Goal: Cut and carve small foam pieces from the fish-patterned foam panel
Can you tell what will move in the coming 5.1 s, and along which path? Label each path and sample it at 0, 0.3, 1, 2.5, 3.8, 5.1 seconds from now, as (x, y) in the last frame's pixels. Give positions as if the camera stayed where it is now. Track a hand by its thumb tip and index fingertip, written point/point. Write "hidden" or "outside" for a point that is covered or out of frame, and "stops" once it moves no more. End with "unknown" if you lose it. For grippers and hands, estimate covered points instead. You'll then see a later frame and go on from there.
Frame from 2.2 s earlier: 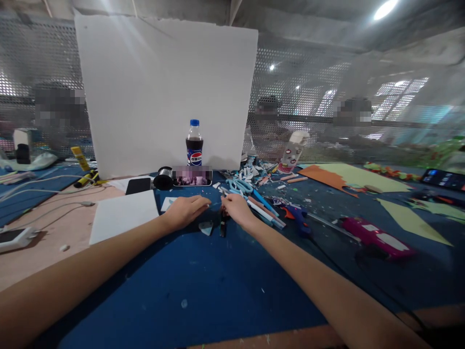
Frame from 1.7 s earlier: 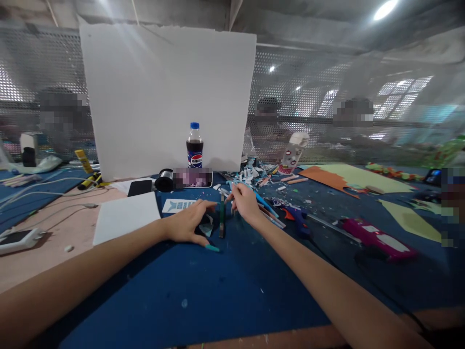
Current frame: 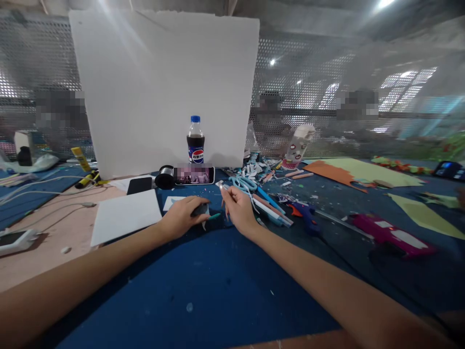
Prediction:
left hand: (208, 214)/(210, 203) (207, 209)/(208, 198) (207, 211)/(207, 199) (207, 214)/(205, 189) (203, 209)/(203, 187) (206, 209)/(206, 194)
right hand: (222, 187)/(228, 203) (225, 187)/(229, 201) (215, 198)/(224, 210) (212, 202)/(223, 212) (216, 195)/(224, 209) (208, 205)/(202, 199)

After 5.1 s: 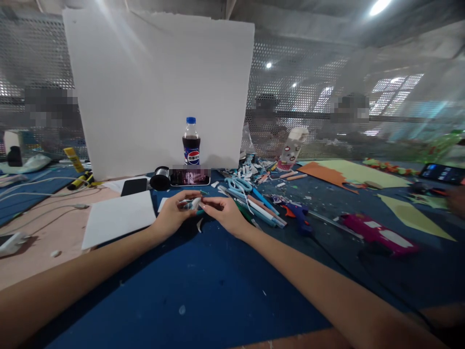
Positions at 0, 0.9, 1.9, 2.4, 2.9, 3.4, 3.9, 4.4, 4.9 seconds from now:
left hand: (200, 210)/(201, 195) (198, 212)/(202, 200) (201, 213)/(196, 197) (197, 205)/(191, 195) (196, 208)/(193, 184) (197, 211)/(196, 192) (200, 213)/(198, 198) (195, 206)/(193, 198) (192, 203)/(184, 209)
right hand: (203, 206)/(197, 201) (203, 209)/(197, 212) (215, 192)/(217, 202) (216, 192)/(215, 204) (207, 205)/(207, 203) (204, 215)/(201, 208) (207, 214)/(196, 201) (209, 206)/(205, 201) (198, 218)/(209, 217)

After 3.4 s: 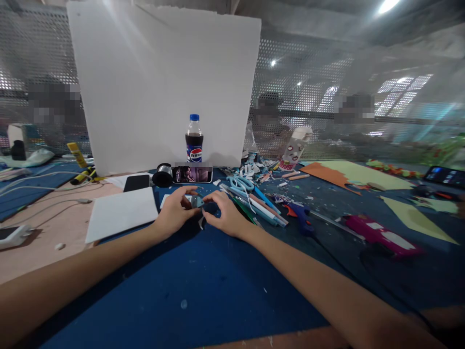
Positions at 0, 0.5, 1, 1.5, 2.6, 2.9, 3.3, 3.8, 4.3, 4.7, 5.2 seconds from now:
small light-blue foam piece: (196, 202) (195, 202) (190, 197) (189, 203) (197, 216) (196, 217) (190, 219) (190, 219) (202, 210) (214, 199) (211, 197)
fish-patterned foam panel: (164, 202) (164, 202) (164, 202) (164, 202) (164, 202) (164, 202) (181, 198) stops
left hand: (199, 208)/(199, 189) (202, 210)/(200, 195) (197, 203)/(195, 195) (194, 200)/(186, 206) (201, 216)/(196, 219) (203, 217)/(194, 212) (186, 196)/(181, 192) (184, 197)/(176, 191) (184, 196)/(179, 188) (183, 196)/(178, 191) (184, 196)/(179, 193)
right hand: (206, 212)/(203, 205) (209, 212)/(198, 198) (211, 203)/(208, 199) (200, 215)/(211, 215) (208, 218)/(211, 217) (224, 193)/(229, 198) (237, 184)/(239, 185) (197, 226)/(207, 209) (201, 212)/(206, 207) (212, 199)/(217, 195) (216, 192)/(217, 201)

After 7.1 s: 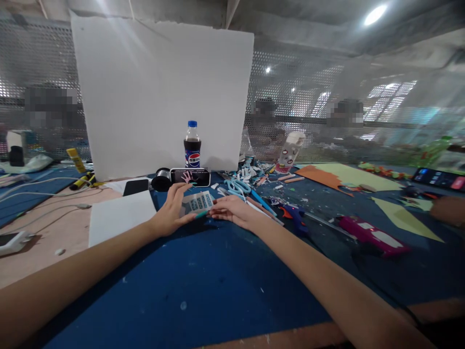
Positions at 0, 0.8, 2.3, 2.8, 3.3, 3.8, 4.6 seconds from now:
fish-patterned foam panel: (196, 204) (192, 193) (201, 219) (200, 216) (203, 222) (202, 219) (201, 217)
green craft knife: (246, 217) (246, 217) (213, 193) (219, 186) (222, 187) (218, 194) (217, 193)
left hand: (196, 212)/(194, 185) (190, 204)/(188, 186) (200, 222)/(196, 201) (204, 233)/(198, 200) (201, 237)/(202, 195) stops

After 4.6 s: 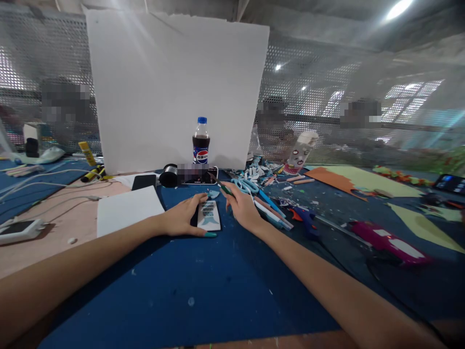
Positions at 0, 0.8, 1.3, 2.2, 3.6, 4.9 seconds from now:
green craft knife: (227, 191) (224, 209) (225, 216) (223, 216) stops
right hand: (227, 194)/(220, 185) (231, 213)/(218, 208) (232, 219)/(221, 216) stops

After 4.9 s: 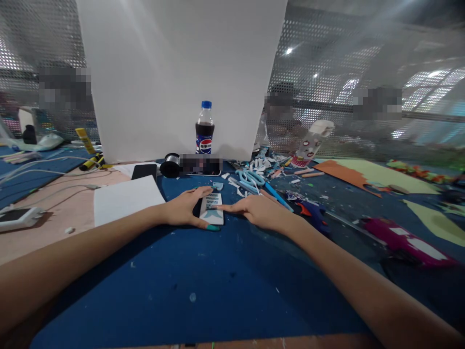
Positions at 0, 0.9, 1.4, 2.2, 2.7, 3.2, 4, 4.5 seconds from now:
right hand: (241, 211)/(221, 208) (247, 208)/(219, 206) (248, 208)/(220, 207) (247, 208)/(223, 206) (248, 207)/(226, 207) (254, 209)/(232, 209) (240, 208)/(223, 203) (235, 210)/(215, 208)

